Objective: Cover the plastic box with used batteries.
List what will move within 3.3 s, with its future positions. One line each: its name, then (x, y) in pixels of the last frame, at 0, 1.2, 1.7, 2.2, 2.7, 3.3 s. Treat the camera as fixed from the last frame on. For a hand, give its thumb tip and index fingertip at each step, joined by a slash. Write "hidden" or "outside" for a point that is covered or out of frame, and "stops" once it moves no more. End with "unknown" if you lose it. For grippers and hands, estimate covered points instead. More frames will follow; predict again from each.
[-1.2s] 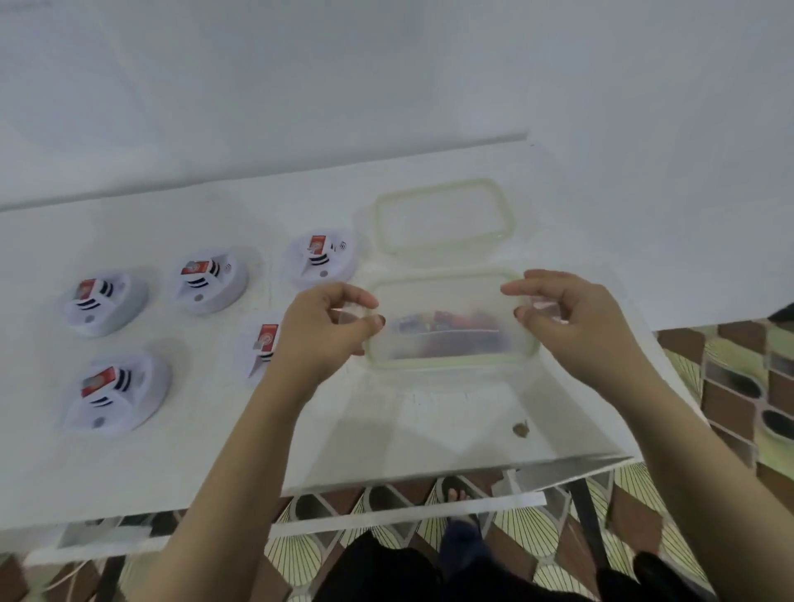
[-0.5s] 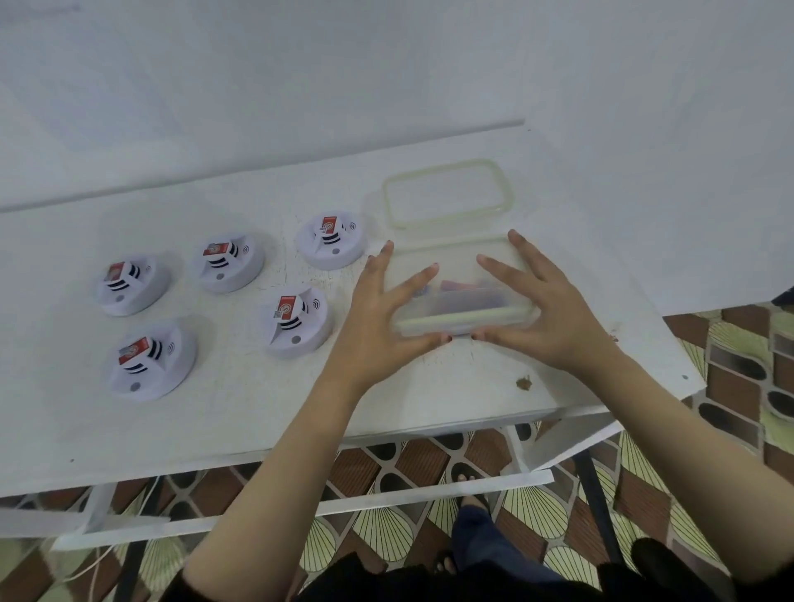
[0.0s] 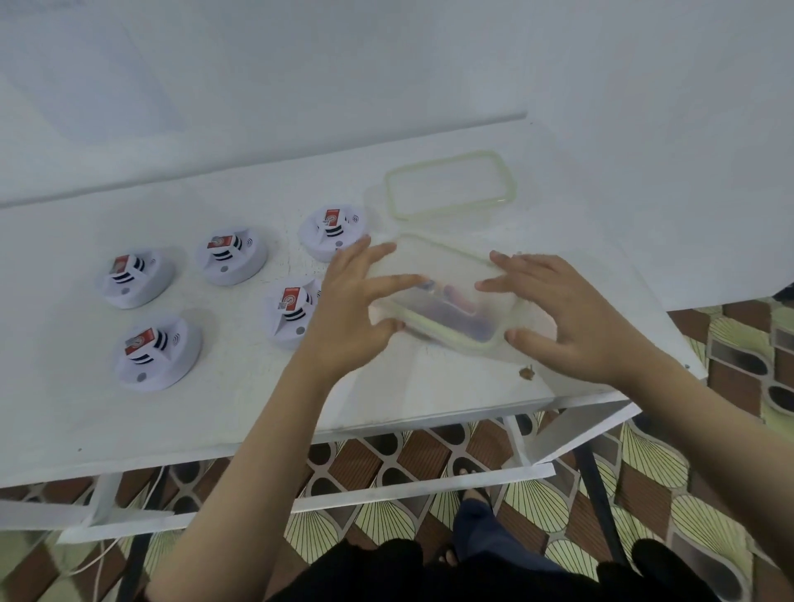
clear plastic lid with green rim: (444, 290) (461, 313) (461, 309) (451, 306) (454, 306) (459, 304)
clear plastic box containing batteries: (444, 304) (460, 326) (461, 322) (452, 318) stops
left hand: (396, 315)/(422, 268) (462, 381)/(437, 288) (454, 352)/(442, 291) (463, 359)/(465, 288) (476, 374)/(466, 291) (417, 320)/(407, 286)
right hand: (503, 328)/(478, 285) (480, 347)/(481, 287) (485, 341)/(488, 291) (494, 363)/(485, 316) (499, 355)/(485, 328) (514, 352)/(524, 277)

